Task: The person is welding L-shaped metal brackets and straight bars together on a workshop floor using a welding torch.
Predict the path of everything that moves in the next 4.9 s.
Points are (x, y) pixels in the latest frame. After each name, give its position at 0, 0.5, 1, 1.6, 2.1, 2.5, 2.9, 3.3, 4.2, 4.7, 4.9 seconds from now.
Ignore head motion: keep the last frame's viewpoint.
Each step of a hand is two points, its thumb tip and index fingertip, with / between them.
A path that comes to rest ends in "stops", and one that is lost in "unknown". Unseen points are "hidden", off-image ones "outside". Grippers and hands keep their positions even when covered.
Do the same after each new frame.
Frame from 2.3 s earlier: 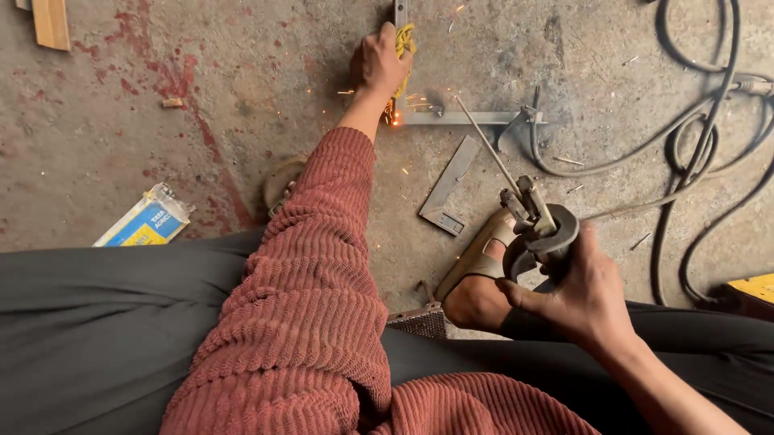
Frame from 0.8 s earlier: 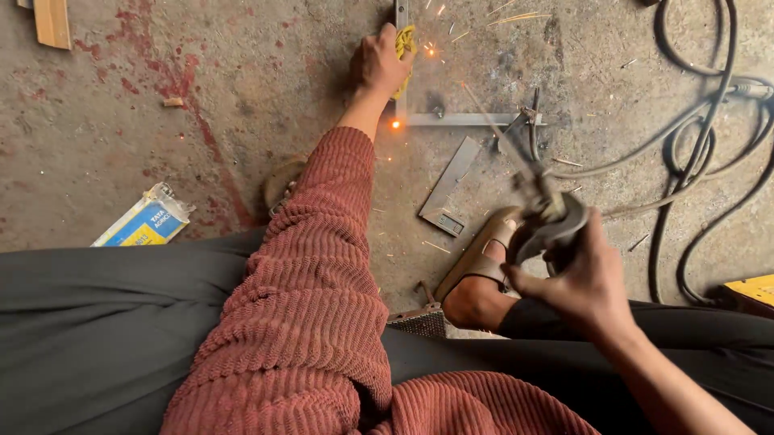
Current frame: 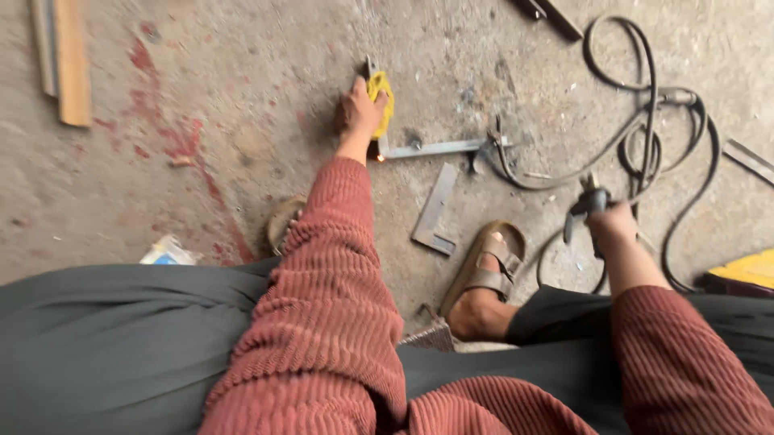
welding electrode holder: (590, 203) (575, 213) stops
yellow cloth: (381, 99) (322, 78) (333, 7) (302, 96) (328, 108) (342, 108) (340, 112) (341, 110) (329, 100) stops
L-shaped steel bracket: (388, 152) (390, 158) (390, 158) (390, 158) (390, 158) (374, 142) (367, 137) (367, 136) (363, 147) stops
steel try square: (432, 216) (432, 216) (433, 215) (418, 211) (407, 121) (404, 88) (377, 100) (375, 98) (387, 95) (367, 109) (366, 110)
left hand: (381, 90)/(365, 89) (301, 50)/(300, 56) (339, 2)/outside (303, 92)/(293, 77) (338, 105)/(322, 91) (344, 102)/(331, 93) (355, 106)/(342, 96) (357, 103)/(344, 93) (334, 98)/(326, 91) stops
right hand: (586, 219)/(608, 205) (510, 157)/(509, 149) (415, 205)/(426, 191) (422, 254)/(424, 231) (434, 154)/(435, 138) (417, 112)/(415, 102) (399, 120)/(391, 115) (393, 128)/(388, 115) (400, 129)/(398, 122) (388, 136)/(383, 129) (387, 137)/(382, 130)

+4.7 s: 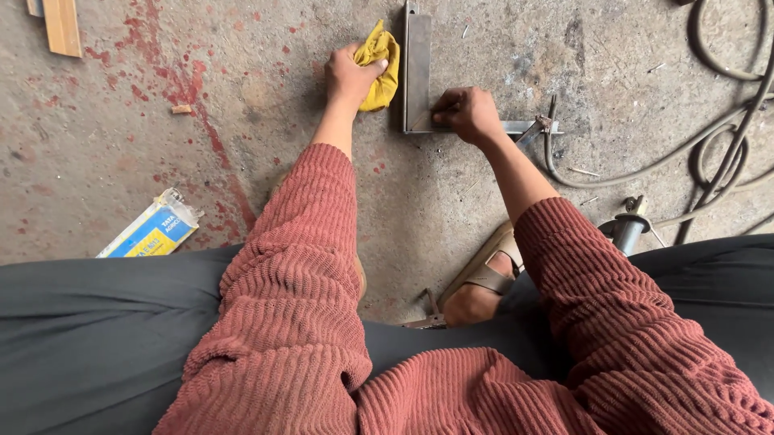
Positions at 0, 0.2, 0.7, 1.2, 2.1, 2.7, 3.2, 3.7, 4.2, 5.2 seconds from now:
yellow cloth: (380, 70) (380, 70) (378, 71) (377, 72) (377, 72) (377, 70) (377, 71) (378, 67) (355, 59) (349, 80)
L-shaped steel bracket: (409, 128) (409, 128) (409, 128) (409, 128) (409, 128) (409, 128) (409, 128) (409, 128) (409, 128) outside
steel try square: (418, 85) (417, 86) (417, 86) (415, 87) (415, 88) (413, 87) (413, 87) (424, 83) (403, 244) (399, 287)
left hand: (384, 62)/(375, 49) (383, 61)/(374, 49) (381, 62)/(372, 52) (381, 63)/(373, 52) (380, 64)/(374, 54) (379, 62)/(372, 52) (381, 61)/(374, 50) (381, 59)/(373, 48) (357, 50)/(343, 44) (340, 65)/(330, 59)
right hand: (437, 117)/(433, 108) (435, 118)/(431, 109) (436, 118)/(433, 111) (433, 120)/(430, 112) (434, 120)/(430, 112) (433, 118)/(431, 111) (433, 118)/(430, 109) (445, 112)/(444, 103) (435, 210)/(431, 204) (560, 87)/(550, 83)

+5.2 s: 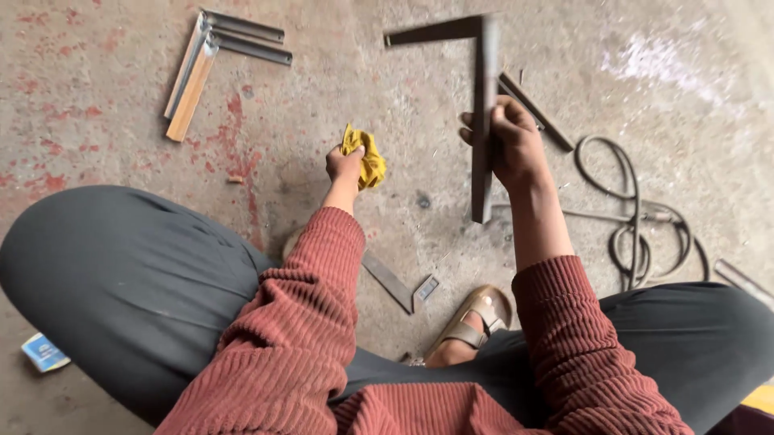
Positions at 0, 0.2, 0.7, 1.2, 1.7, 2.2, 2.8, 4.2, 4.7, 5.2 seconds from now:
yellow cloth: (365, 158) (370, 119) (406, 63) (436, 103) (461, 208) (459, 204) (459, 168) (443, 150) (449, 156) (462, 158)
L-shaped steel bracket: (485, 36) (581, 1) outside outside (612, 57) (529, 35) outside outside outside outside
steel try square: (397, 288) (397, 288) (397, 288) (397, 288) (397, 288) (397, 288) (411, 305) (563, 119) (584, 67) (638, 59)
left hand: (361, 147)/(354, 146) (364, 107)/(361, 106) (396, 44)/(394, 38) (446, 76)/(446, 73) (496, 184)/(493, 173) (482, 179)/(464, 187) (449, 137)/(451, 153) (447, 129)/(440, 136) (457, 136)/(452, 143) (462, 127)/(457, 142)
right hand: (490, 111)/(485, 111) (549, 101)/(545, 94) (581, 92)/(570, 82) (589, 78)/(544, 78) (585, 92)/(554, 85) (525, 107)/(485, 114) (420, 287)/(415, 255) (588, 63)/(576, 43) (607, 53)/(603, 36) (629, 63)/(609, 50)

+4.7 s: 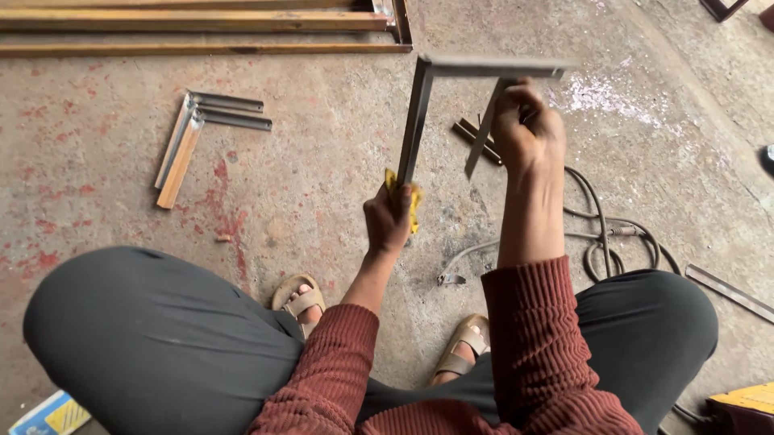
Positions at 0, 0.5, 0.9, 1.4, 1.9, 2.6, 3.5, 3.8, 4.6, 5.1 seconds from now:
yellow cloth: (406, 203) (417, 203) (433, 217) (422, 214) (436, 234) (456, 256) stops
L-shaped steel bracket: (426, 69) (421, 51) (442, 61) (448, 90) (461, 98) (479, 112) (489, 120) (490, 121) (485, 114) (478, 114)
steel try square: (489, 121) (513, 111) (511, 144) (532, 154) (511, 174) (536, 132) (551, 124) (551, 125) (533, 133) (525, 135)
left hand: (408, 185)/(409, 191) (410, 177)/(412, 190) (428, 188)/(427, 203) (427, 201)/(425, 205) (441, 214)/(434, 230) (463, 230)/(454, 243) (467, 238)/(457, 250) (469, 238)/(460, 250) (465, 236)/(456, 249) (461, 233)/(455, 249)
right hand: (516, 107)/(511, 95) (530, 113)/(512, 105) (536, 155)/(539, 142) (530, 167)/(528, 164) (507, 190)/(497, 198) (483, 176)/(484, 159) (494, 170)/(497, 153) (497, 169)/(500, 154) (486, 175)/(486, 162) (484, 177)/(484, 165)

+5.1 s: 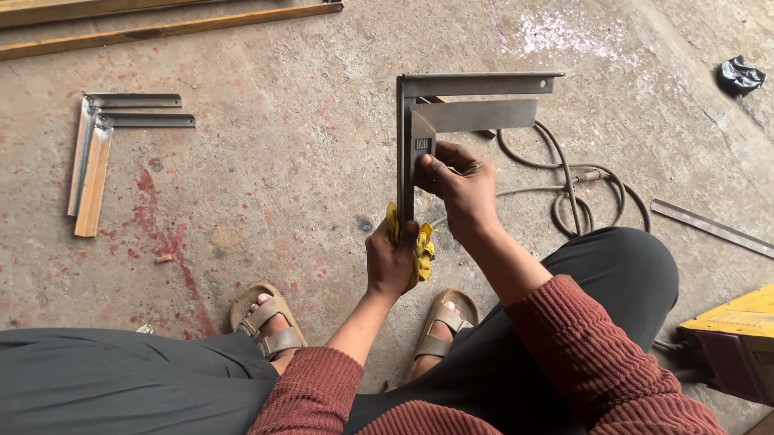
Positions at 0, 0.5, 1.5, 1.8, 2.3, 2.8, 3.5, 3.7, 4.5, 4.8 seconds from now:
yellow cloth: (420, 249) (418, 247) (405, 237) (406, 236) (392, 230) (387, 218) (362, 203) (333, 187) (329, 210) (332, 220)
L-shaped steel bracket: (406, 87) (404, 86) (381, 71) (388, 72) (423, 86) (432, 84) (470, 83) (465, 71) (432, 81) (460, 130)
steel try square: (453, 117) (457, 118) (438, 129) (449, 119) (462, 105) (461, 101) (466, 122) (491, 147) (617, 80) (514, 86)
left hand: (413, 223)/(412, 237) (413, 226)/(410, 236) (398, 215)/(397, 223) (401, 215)/(398, 227) (415, 221)/(402, 228) (413, 216)/(399, 228) (390, 204)/(376, 218) (357, 188)/(351, 201) (356, 200)/(347, 197) (358, 219)/(341, 216)
right hand: (426, 158)/(424, 143) (430, 157)/(427, 144) (410, 169)/(408, 157) (417, 161)/(415, 150) (433, 144)/(430, 132) (436, 138)/(430, 125) (436, 151)/(433, 140) (458, 160)/(462, 148) (612, 111)/(620, 101) (543, 113)/(542, 113)

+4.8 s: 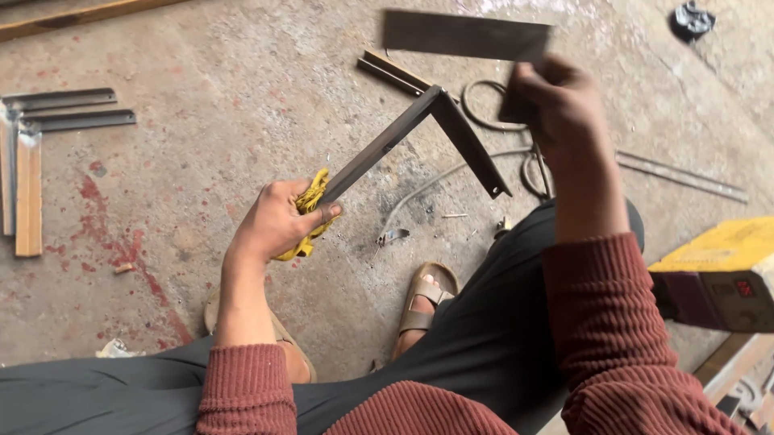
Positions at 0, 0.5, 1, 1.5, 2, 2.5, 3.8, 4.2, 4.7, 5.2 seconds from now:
yellow cloth: (310, 214) (319, 224) (326, 231) (327, 237) (328, 240) (330, 248) (291, 256) (243, 196) (281, 122) (272, 224)
L-shaped steel bracket: (433, 98) (458, 115) (460, 121) (451, 118) (447, 122) (443, 128) (329, 163) (339, 164) (338, 150) (338, 150)
steel try square: (486, 40) (444, 99) (440, 112) (428, 107) (424, 111) (417, 117) (457, 159) (479, 158) (479, 168) (479, 168)
ground clamp with cable: (393, 237) (393, 237) (393, 237) (393, 237) (393, 237) (393, 237) (393, 237) (393, 237) (393, 209) (384, 154)
left hand: (337, 209)/(319, 208) (348, 226)/(335, 217) (355, 230)/(346, 221) (354, 233)/(347, 223) (353, 235)/(346, 231) (351, 242)/(344, 240) (304, 237)/(299, 236) (280, 211)/(270, 199) (277, 127)/(274, 124) (263, 234)/(271, 222)
right hand: (521, 67)/(519, 67) (495, 91)/(482, 72) (482, 98)/(474, 76) (470, 94)/(462, 75) (467, 94)/(461, 73) (466, 102)/(458, 81) (464, 167)/(470, 165) (482, 175)/(491, 174) (410, 197)/(394, 193) (403, 174)/(404, 175)

